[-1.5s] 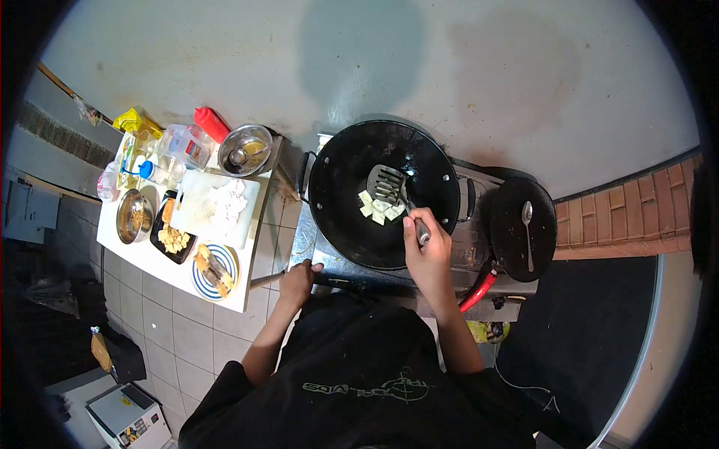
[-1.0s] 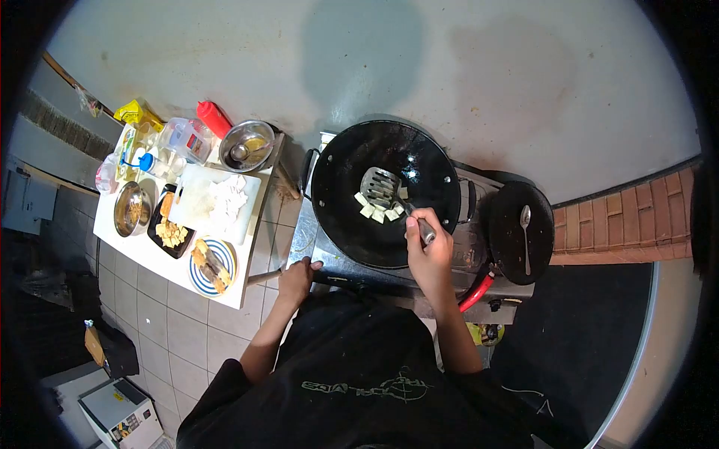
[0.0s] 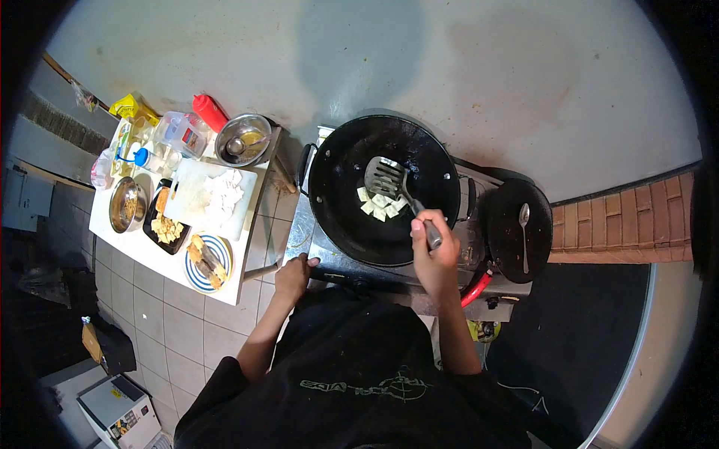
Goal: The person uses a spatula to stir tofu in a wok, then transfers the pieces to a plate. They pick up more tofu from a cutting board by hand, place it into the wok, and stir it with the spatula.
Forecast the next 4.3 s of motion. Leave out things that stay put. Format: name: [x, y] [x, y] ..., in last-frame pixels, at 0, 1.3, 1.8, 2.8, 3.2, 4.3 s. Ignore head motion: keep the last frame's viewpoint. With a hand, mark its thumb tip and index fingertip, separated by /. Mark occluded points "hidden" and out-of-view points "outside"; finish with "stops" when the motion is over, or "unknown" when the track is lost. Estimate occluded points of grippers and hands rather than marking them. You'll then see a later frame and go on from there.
slotted spatula: [404, 192] [440, 191] [447, 199] [446, 198] [442, 200] [432, 188]
right hand: [414, 221]/[418, 220] [444, 221]/[447, 219] [450, 229]/[452, 228] [451, 230]/[453, 229] [447, 229]/[450, 227] [435, 215]/[439, 213]

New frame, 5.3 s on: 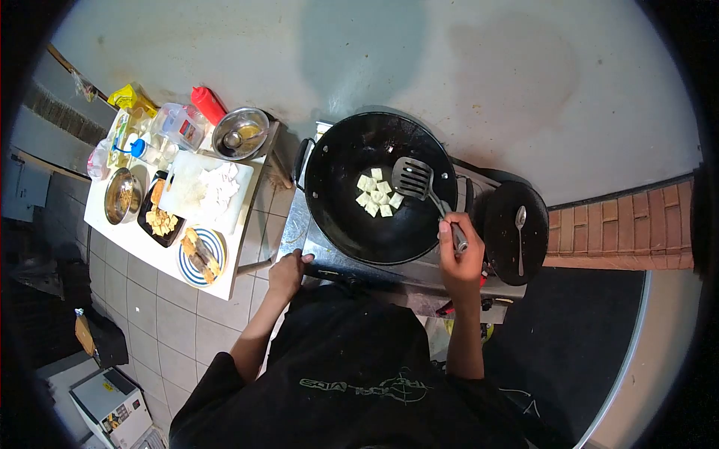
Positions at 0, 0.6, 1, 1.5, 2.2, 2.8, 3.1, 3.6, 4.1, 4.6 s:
slotted spatula: [431, 194] [420, 198] [416, 201] [410, 203] [412, 207] [401, 217] [402, 216] [404, 212] [417, 229] [417, 219]
right hand: [445, 223]/[446, 221] [429, 223]/[432, 219] [438, 211]/[433, 215] [440, 216]/[435, 216] [425, 227]/[425, 231] [430, 238]/[426, 240] [421, 241]/[420, 244] [415, 237]/[418, 237] [432, 263]/[434, 262] [425, 247]/[428, 247]

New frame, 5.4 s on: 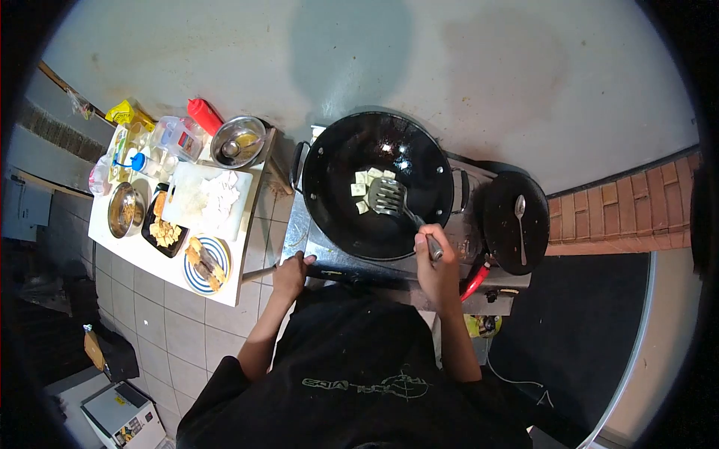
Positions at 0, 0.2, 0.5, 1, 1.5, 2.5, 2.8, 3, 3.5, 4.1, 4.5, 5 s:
slotted spatula: [406, 210] [416, 204] [425, 193] [413, 178] [403, 180] [388, 184] [388, 191] [394, 194] [403, 195] [396, 194] stops
right hand: [419, 234]/[420, 235] [429, 232]/[431, 232] [437, 227]/[439, 225] [424, 212]/[425, 208] [405, 207]/[407, 202] [400, 211]/[401, 208] [404, 221]/[404, 219] [406, 224]/[407, 221] [411, 224]/[413, 220] [405, 218]/[407, 217] [408, 222]/[409, 221] [402, 222]/[405, 218]

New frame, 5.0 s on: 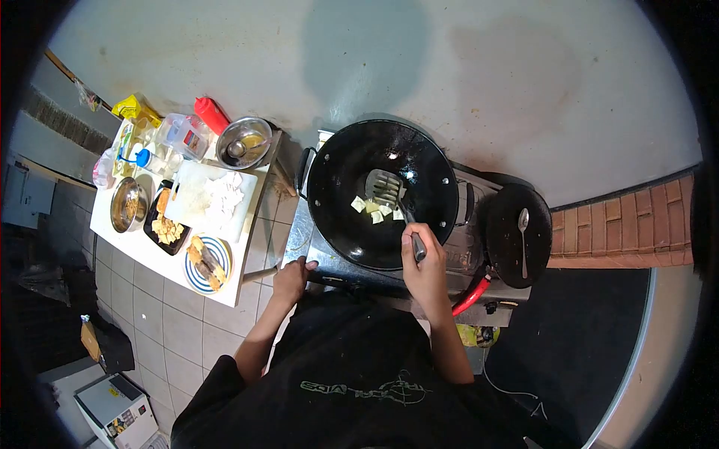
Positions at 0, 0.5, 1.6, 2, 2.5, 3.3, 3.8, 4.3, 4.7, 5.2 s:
slotted spatula: [399, 203] [406, 210] [410, 217] [429, 202] [424, 199] [419, 208] [405, 211] [421, 201] [416, 206] [429, 202]
right hand: [406, 234]/[409, 229] [416, 239]/[417, 236] [419, 247]/[421, 245] [432, 231]/[436, 227] [429, 225]/[432, 222] [422, 237]/[425, 232] [411, 241]/[414, 235] [423, 232]/[426, 227] [421, 235]/[424, 231] [433, 235]/[437, 232]

